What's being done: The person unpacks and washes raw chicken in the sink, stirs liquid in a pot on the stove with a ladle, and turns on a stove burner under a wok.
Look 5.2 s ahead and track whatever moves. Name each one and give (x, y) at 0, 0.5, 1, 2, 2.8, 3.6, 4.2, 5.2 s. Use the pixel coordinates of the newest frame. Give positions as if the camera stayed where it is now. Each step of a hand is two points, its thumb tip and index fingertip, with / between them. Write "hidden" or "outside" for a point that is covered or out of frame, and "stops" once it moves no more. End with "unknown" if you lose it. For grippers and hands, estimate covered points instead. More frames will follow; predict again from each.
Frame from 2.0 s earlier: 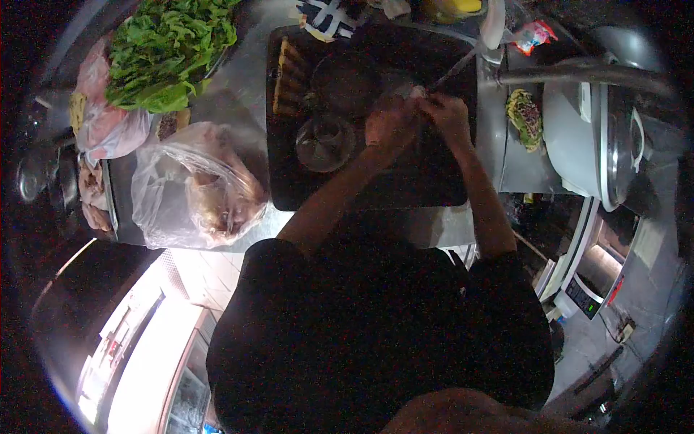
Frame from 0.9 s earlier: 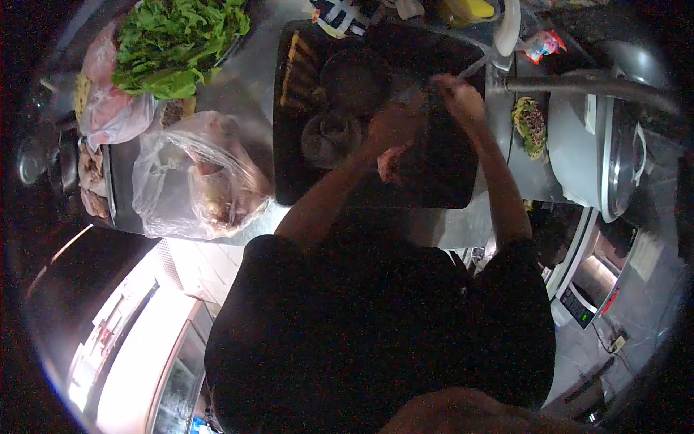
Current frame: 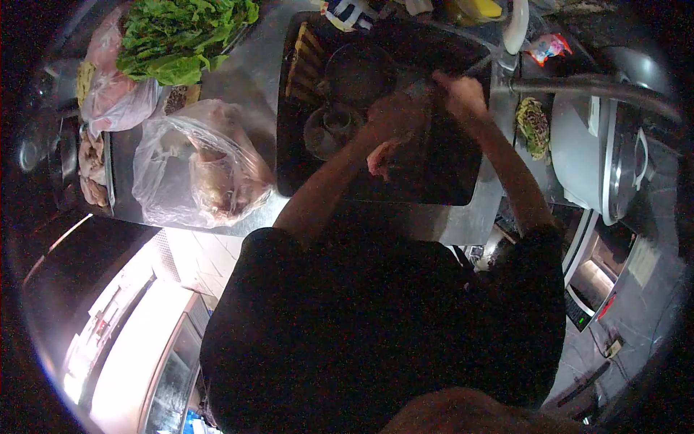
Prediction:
raw chicken leg: (385, 150) (395, 135) (401, 120) (385, 69) (397, 81) (394, 75) (392, 76) (407, 85)
left hand: (421, 113)/(415, 107) (431, 102)/(432, 91) (454, 93)/(424, 108) (401, 75)/(380, 64) (410, 86)/(379, 87) (401, 81)/(378, 76) (398, 85)/(378, 78) (419, 82)/(386, 93)
right hand: (444, 93)/(443, 84) (448, 94)/(445, 84) (462, 96)/(458, 88) (429, 68)/(430, 56) (416, 74)/(418, 61) (428, 67)/(428, 54) (414, 68)/(417, 59) (431, 79)/(430, 68)

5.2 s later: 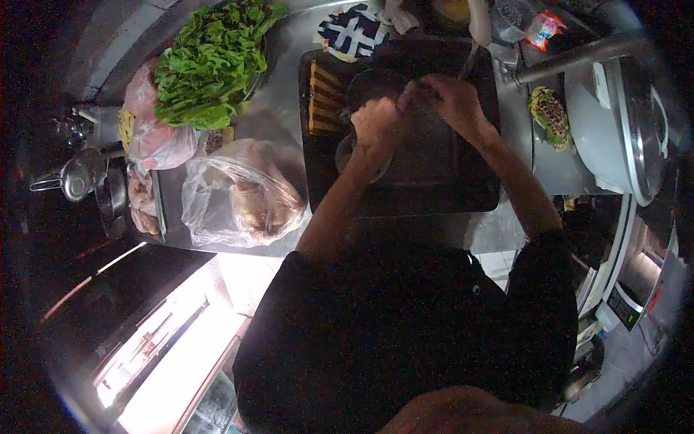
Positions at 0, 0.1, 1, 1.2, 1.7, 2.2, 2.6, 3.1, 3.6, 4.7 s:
raw chicken leg: (404, 102) (403, 102) (389, 97) (391, 95) (383, 98) (388, 117) (416, 115) (450, 108) (443, 105) (412, 130)
left hand: (412, 97)/(388, 113) (413, 96)/(388, 112) (399, 96)/(384, 86) (396, 86)/(392, 75) (387, 79)/(383, 79) (369, 71)/(365, 73) (370, 66)/(384, 76) (439, 108)/(447, 101) (435, 112)/(433, 105) (411, 121)/(408, 111)
right hand: (426, 91)/(423, 81) (426, 91)/(424, 85) (448, 90)/(446, 80) (408, 109)/(401, 87) (367, 125)/(377, 78) (397, 120)/(392, 91) (429, 107)/(423, 93) (450, 85)/(445, 83) (440, 86)/(439, 81) (408, 111)/(407, 96)

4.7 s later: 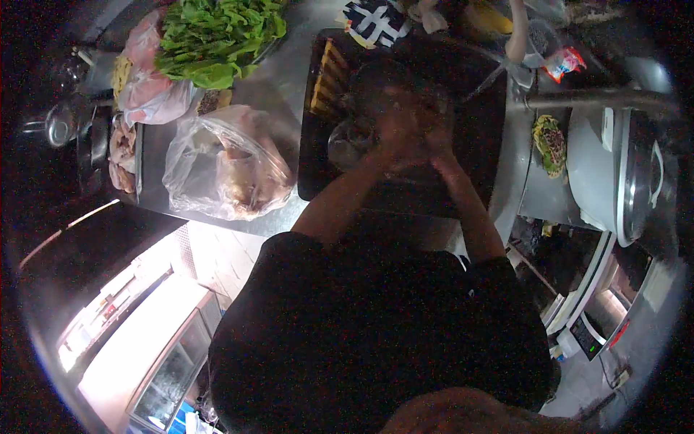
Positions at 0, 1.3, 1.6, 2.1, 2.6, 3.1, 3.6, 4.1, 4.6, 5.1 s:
raw chicken leg: (414, 128) (362, 146) (143, 168) (95, 160) (107, 155) stops
clear plastic bag of chicken: (229, 164) (229, 164) (229, 164) (229, 164) (229, 164) (211, 170) (208, 180) (208, 206) (187, 184) (227, 180)
left hand: (418, 119)/(416, 109) (348, 175)/(355, 154) (140, 199)/(122, 181) (96, 153)/(84, 150) (109, 144)/(104, 142) (164, 196)/(151, 173) (189, 224)/(170, 201) (166, 256)/(166, 251) (141, 230)/(147, 207) (194, 168)/(217, 161)
right hand: (417, 109)/(419, 95) (437, 32)/(441, 21) (405, 121)/(405, 112) (361, 169)/(369, 160) (308, 160)/(320, 153) (201, 139)/(204, 129) (186, 178)/(179, 159) (177, 155)/(182, 135) (154, 188)/(153, 175) (227, 262)/(226, 253)

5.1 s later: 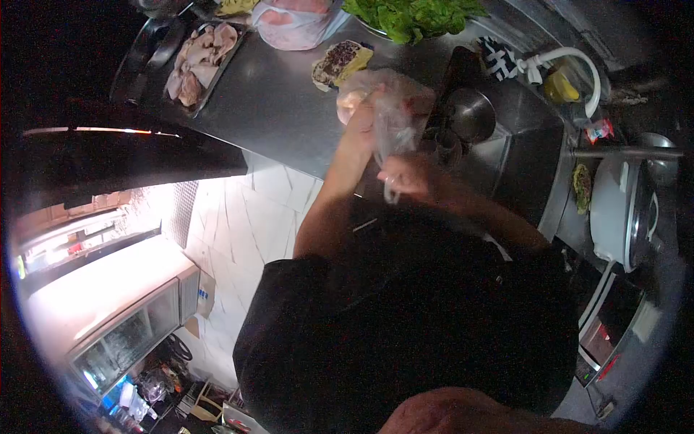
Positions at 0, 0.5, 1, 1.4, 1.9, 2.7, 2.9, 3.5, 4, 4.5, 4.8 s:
clear plastic bag of chicken: (385, 111) (387, 90) (385, 82) (383, 82) (380, 95) (384, 86) (373, 82) (402, 102) (390, 103) stops
left hand: (368, 80)/(395, 87) (372, 84)/(369, 60) (317, 31)/(342, 31) (365, 31)/(370, 35) (389, 86)/(396, 75) (394, 61)/(397, 59) (389, 59)/(392, 56) (398, 59)/(392, 57) (377, 64)/(381, 57) (381, 75)/(388, 61) (376, 75)/(388, 59)
right hand: (386, 177)/(384, 169) (435, 37)/(426, 26) (441, 67)/(439, 60) (384, 36)/(385, 32) (369, 53)/(358, 43) (407, 48)/(403, 38) (403, 77)/(398, 65) (402, 68)/(395, 56) (398, 65)/(391, 61) (409, 64)/(418, 53) (450, 45)/(447, 46)

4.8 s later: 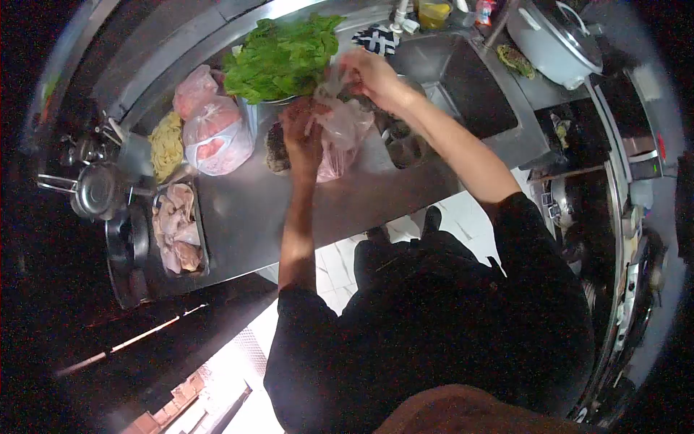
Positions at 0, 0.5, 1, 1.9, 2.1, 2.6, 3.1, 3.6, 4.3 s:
clear plastic bag of chicken: (340, 132) (336, 150) (344, 144) (331, 141) (326, 145) (333, 146) (341, 141) stops
left hand: (317, 126)/(315, 107) (287, 158)/(296, 160) (327, 113)/(332, 105) (300, 108)/(313, 85) (288, 112)/(292, 85) (283, 155)/(268, 139) (543, 235)/(548, 222) (573, 269)/(577, 266) (586, 267)/(586, 263)
right hand: (342, 60)/(341, 63) (394, 74)/(389, 79) (351, 59)/(346, 61) (332, 99)/(323, 92) (327, 105)/(323, 94) (407, 126)/(406, 109) (530, 284)/(536, 268) (628, 329)/(639, 324) (659, 302)/(659, 302)

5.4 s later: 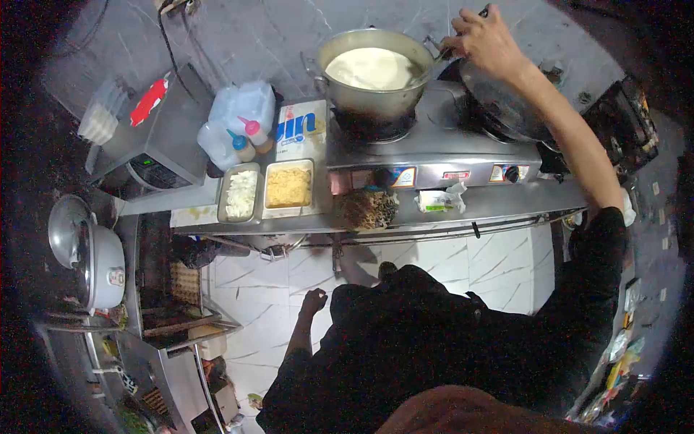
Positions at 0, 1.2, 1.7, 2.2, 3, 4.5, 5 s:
metal ladle: (434, 63) (399, 58) (423, 69) (393, 52) (419, 72) (399, 72) (393, 60)
left hand: (328, 297)/(325, 294) (317, 309)/(319, 308) (317, 307)/(318, 307) (320, 312)/(319, 315) (354, 162)/(352, 135) (347, 115)/(357, 90) (357, 141)/(367, 107)
right hand: (463, 49)/(449, 39) (415, 52)/(412, 44) (448, 60)/(434, 51) (406, 42)/(407, 36) (443, 61)/(443, 56) (422, 57)/(421, 49) (407, 40)/(407, 36)

